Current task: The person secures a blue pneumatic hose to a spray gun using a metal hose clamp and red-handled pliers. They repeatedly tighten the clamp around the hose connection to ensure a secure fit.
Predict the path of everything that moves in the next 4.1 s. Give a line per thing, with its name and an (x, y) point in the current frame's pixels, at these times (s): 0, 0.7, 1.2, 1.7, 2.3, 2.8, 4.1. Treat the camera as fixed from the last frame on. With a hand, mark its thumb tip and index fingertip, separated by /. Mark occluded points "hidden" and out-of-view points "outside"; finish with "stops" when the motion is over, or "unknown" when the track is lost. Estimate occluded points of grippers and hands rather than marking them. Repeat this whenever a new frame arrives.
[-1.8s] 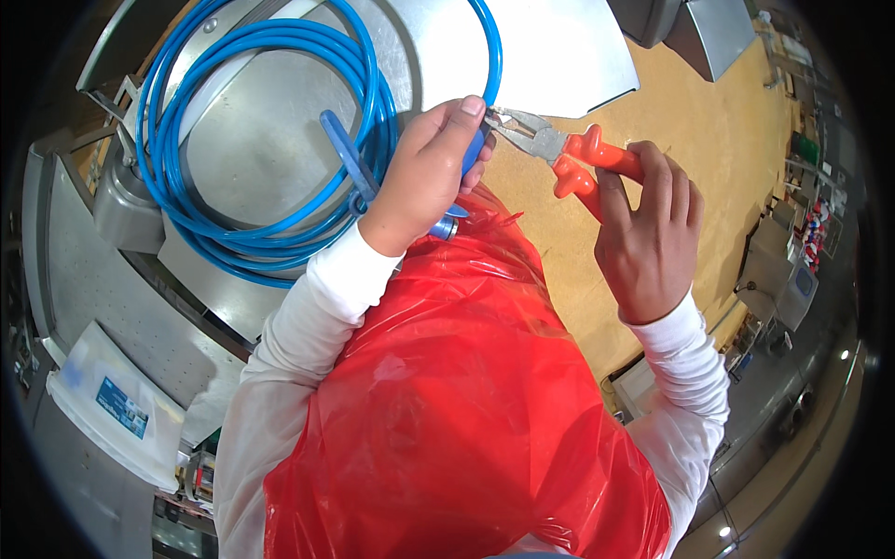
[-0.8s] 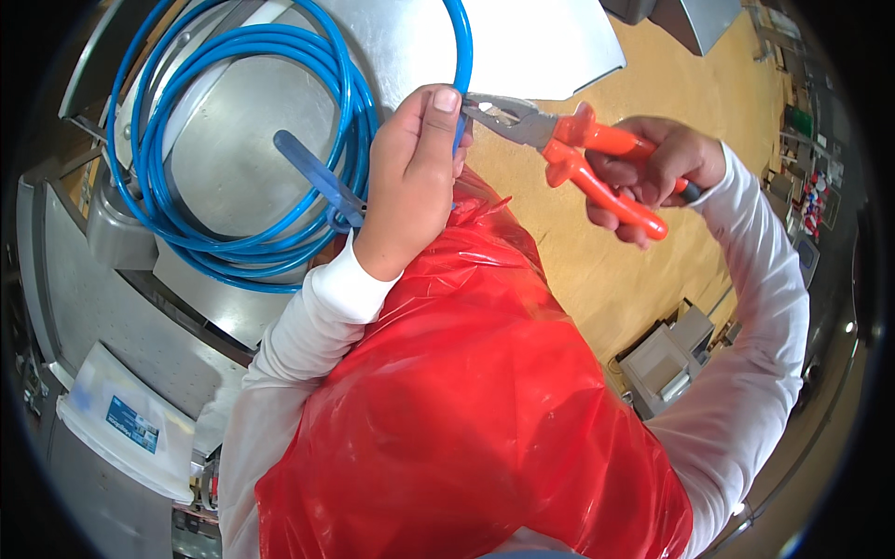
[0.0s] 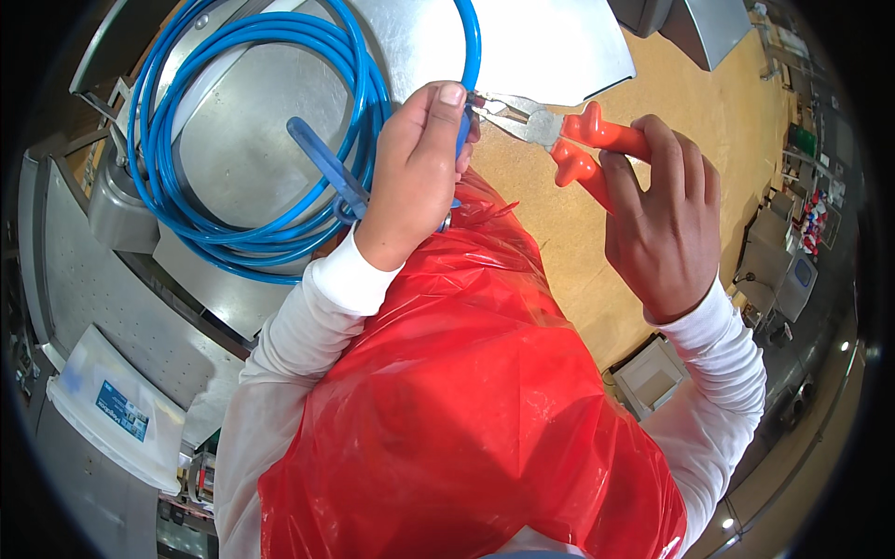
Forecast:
red-handled pliers: (573, 140) (572, 135) (569, 158) (588, 164) (573, 135) (569, 152) (575, 148)
blue spray gun: (460, 143) (458, 147) (458, 150) (448, 144) (450, 150) (457, 150) (445, 160)
left hand: (455, 83)/(482, 112) (450, 79)/(488, 89) (451, 82)/(485, 89) (441, 84)/(474, 88) (440, 83)/(480, 90) (446, 87)/(485, 93) (435, 90)/(477, 90)
right hand: (622, 180)/(620, 154) (620, 172)/(627, 160) (611, 225)/(596, 196) (641, 230)/(612, 200) (621, 179)/(625, 152) (612, 215)/(608, 188) (631, 198)/(633, 170)

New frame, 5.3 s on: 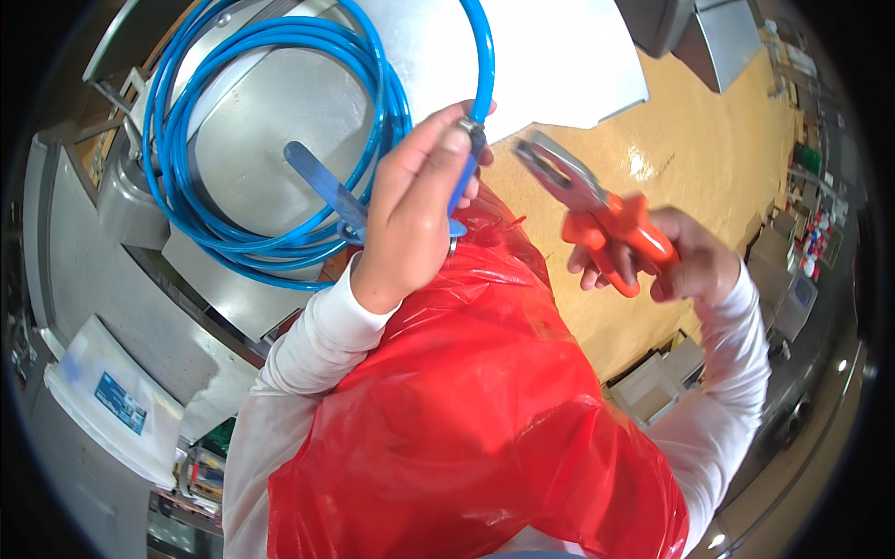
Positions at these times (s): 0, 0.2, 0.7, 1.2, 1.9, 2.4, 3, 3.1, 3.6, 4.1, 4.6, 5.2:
red-handled pliers: (601, 217) (615, 131) (547, 68) (541, 56) (541, 145) (553, 172) (550, 190) (550, 189) (573, 221) (573, 203) (576, 199) (587, 186)
blue spray gun: (459, 184) (460, 193) (361, 256) (435, 212) (407, 161) (470, 159) (381, 196) (375, 207) (388, 230) (372, 238) (471, 173) (455, 172)
coiled blue pneumatic hose: (389, 109) (383, 99) (373, 90) (384, 93) (358, 7) (397, 23) (399, 51) (398, 58) (402, 105) (392, 99) (377, 82) (389, 84)
metal hose clamp: (473, 127) (497, 154) (494, 153) (463, 142) (408, 102) (488, 98) (447, 245) (443, 260) (473, 314) (506, 207) (516, 107) (515, 91)
left hand: (463, 131)/(490, 116) (492, 179)/(495, 139) (490, 177)/(482, 124) (461, 152)/(485, 135) (349, 54)/(434, 131) (466, 76)/(495, 118) (505, 256)/(476, 254) (506, 271)/(473, 269) (509, 317)/(505, 305) (525, 227)/(511, 209) (523, 141)/(523, 130) (527, 116)/(528, 122)
right hand: (660, 296)/(619, 271) (585, 211)/(573, 155) (510, 116)/(507, 111) (508, 119)/(502, 104) (513, 215)/(502, 182) (528, 232)/(526, 189) (531, 242)/(526, 202) (532, 243)/(524, 199) (537, 249)/(530, 221) (544, 253)/(538, 227) (573, 250)/(567, 226) (590, 242)/(575, 210)

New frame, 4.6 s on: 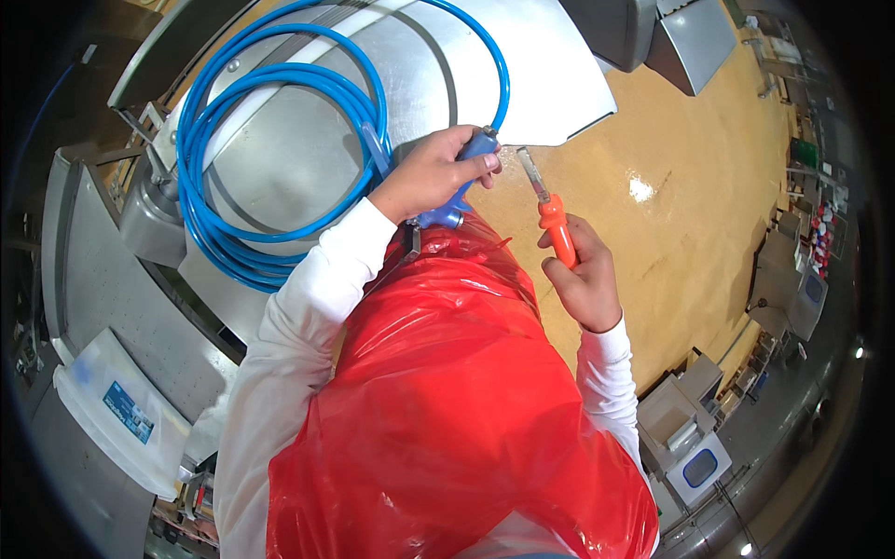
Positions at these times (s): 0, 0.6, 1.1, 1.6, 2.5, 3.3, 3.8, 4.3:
red-handled pliers: (552, 212) (560, 199) (560, 222) (559, 248) (563, 250) (569, 265) (559, 234) (558, 232)
blue spray gun: (453, 196) (434, 194) (459, 203) (490, 207) (390, 234) (380, 232) stops
coiled blue pneumatic hose: (366, 119) (373, 119) (376, 131) (380, 146) stops
metal hose clamp: (489, 133) (482, 117) (494, 160) (504, 187) (502, 186) (490, 183) stops
left hand: (496, 162)/(498, 153) (492, 138)/(497, 145) (473, 149)/(499, 177) (496, 175)/(498, 200) (494, 178)/(492, 197) (477, 171)/(482, 191) stops
right hand: (554, 261)/(546, 238) (569, 251)/(551, 223) (572, 273)/(573, 242) (570, 305)/(575, 266) (572, 298)/(578, 269) (589, 316)/(574, 287) (587, 284)/(585, 247) (585, 273)/(585, 251)

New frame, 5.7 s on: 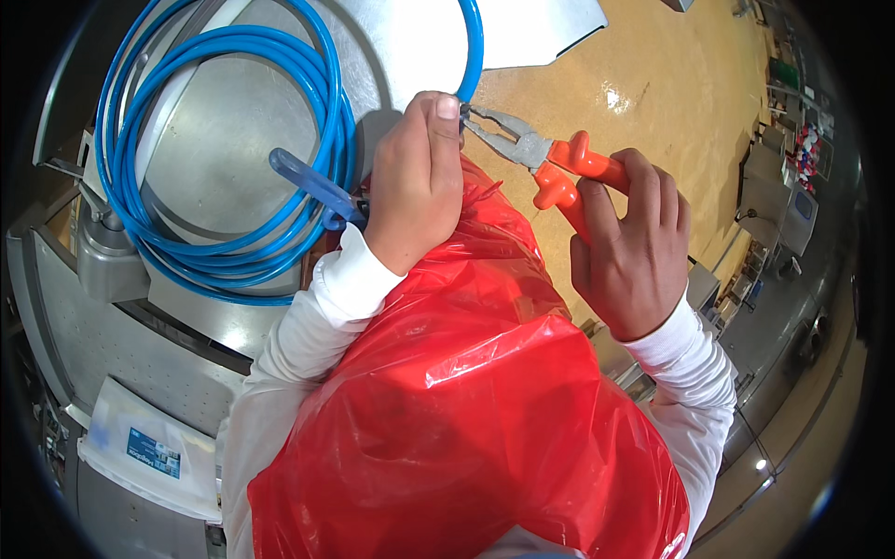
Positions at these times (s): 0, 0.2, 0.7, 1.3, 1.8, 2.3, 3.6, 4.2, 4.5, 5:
red-handled pliers: (557, 164) (555, 158) (550, 180) (589, 189) (569, 190) (560, 173) (571, 167) (564, 167) (559, 179) (583, 144)
blue spray gun: (347, 207) (346, 203) (346, 207) (440, 139) (426, 140) (434, 135) (351, 220) (346, 211) (340, 215) (437, 124)
metal hose clamp: (464, 109) (464, 104) (453, 106) (450, 98) (447, 100) (457, 107) (467, 107) (460, 102) (457, 108) (451, 91)
left hand: (448, 102)/(456, 123) (449, 100)/(457, 118) (437, 104)/(453, 116) (425, 88)/(463, 111) (450, 124)/(462, 107) (451, 130)/(466, 107) (468, 132)/(457, 87) (455, 129)/(452, 82) (455, 136)/(449, 87) (459, 121)/(444, 80)
right hand: (589, 212)/(593, 188) (591, 208)/(596, 191) (599, 260)/(571, 239) (624, 273)/(605, 258) (592, 253)/(575, 213) (585, 231)/(591, 207) (612, 231)/(609, 199) (605, 232)/(594, 207) (626, 244)/(608, 237) (629, 225)/(612, 170)

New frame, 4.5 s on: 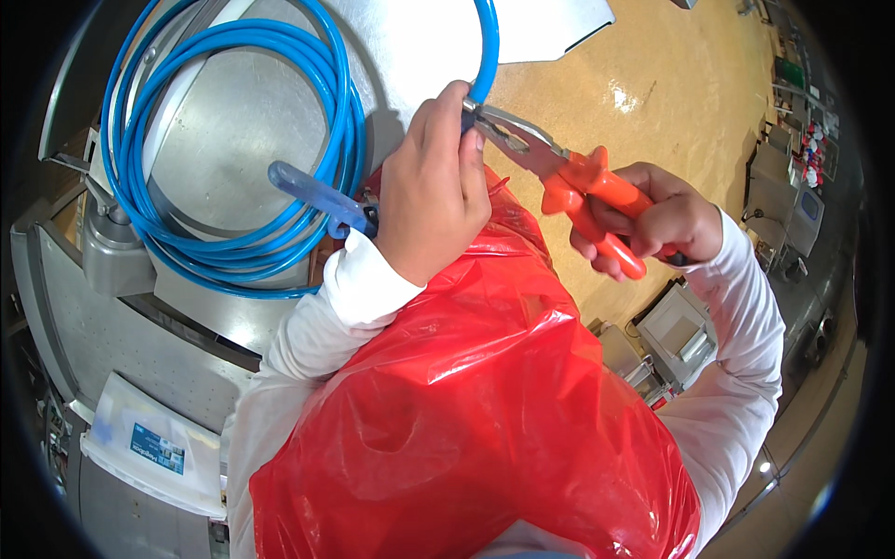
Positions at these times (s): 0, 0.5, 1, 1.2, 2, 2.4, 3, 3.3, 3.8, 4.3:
red-handled pliers: (573, 179) (596, 145) (579, 151) (578, 151) (584, 176) (577, 167) (542, 171) (552, 132) (556, 96) (581, 101)
blue spray gun: (352, 214) (450, 123) (359, 216) (362, 219) (444, 134) (424, 123) (431, 162) (448, 132) (404, 117) (452, 111)
coiled blue pneumatic hose: (344, 102) (343, 100) (341, 105) (343, 107) (341, 100) (337, 99) (334, 93) (325, 127) (343, 101) (328, 117)
metal hose clamp: (471, 108) (464, 90) (469, 101) (476, 103) (457, 100) (444, 89) (445, 132) (454, 106) (410, 66) (452, 81)
left hand: (469, 136)/(463, 86) (473, 120)/(457, 79) (475, 126)/(465, 72) (475, 131)/(472, 63) (462, 127)/(454, 79) (456, 108)/(449, 96) (460, 147)/(446, 157) (474, 129)/(457, 133) (458, 98)/(436, 122) (478, 102)/(453, 105)
right hand: (640, 245)/(622, 238) (641, 226)/(625, 171) (632, 218)/(629, 175) (629, 215)/(627, 181) (633, 248)/(603, 220) (612, 237)/(589, 199) (565, 220)/(549, 205) (582, 176)/(559, 162) (591, 140)/(560, 127) (614, 146)/(588, 128)

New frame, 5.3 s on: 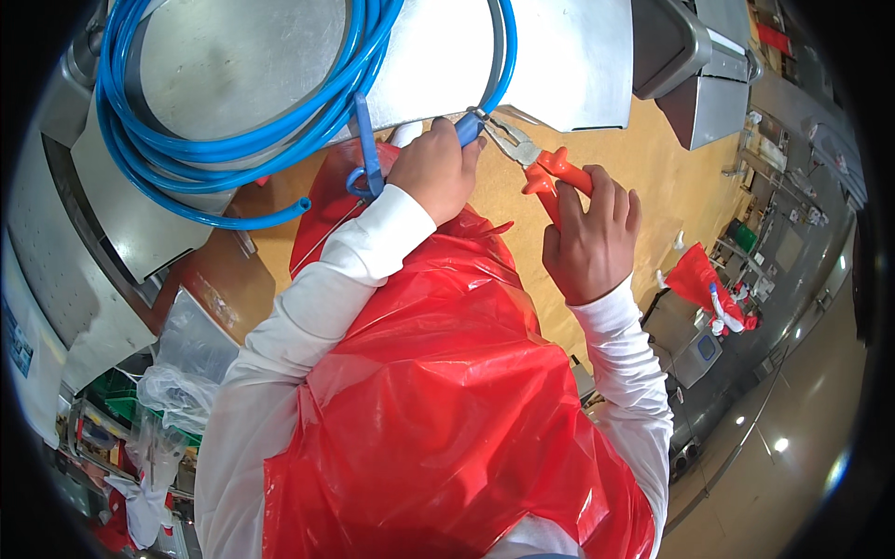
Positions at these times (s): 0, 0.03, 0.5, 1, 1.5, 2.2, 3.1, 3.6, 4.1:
red-handled pliers: (544, 166) (543, 167) (543, 163) (547, 170) (565, 182) (550, 157) (536, 178) (559, 158) (552, 157)
right hand: (570, 218)/(568, 188) (570, 217)/(568, 188) (572, 205)/(573, 191) (572, 224)/(554, 213) (586, 234)/(567, 202) (581, 198)/(588, 189) (593, 218)/(558, 211) (589, 212)/(585, 186) (579, 196)/(586, 188)

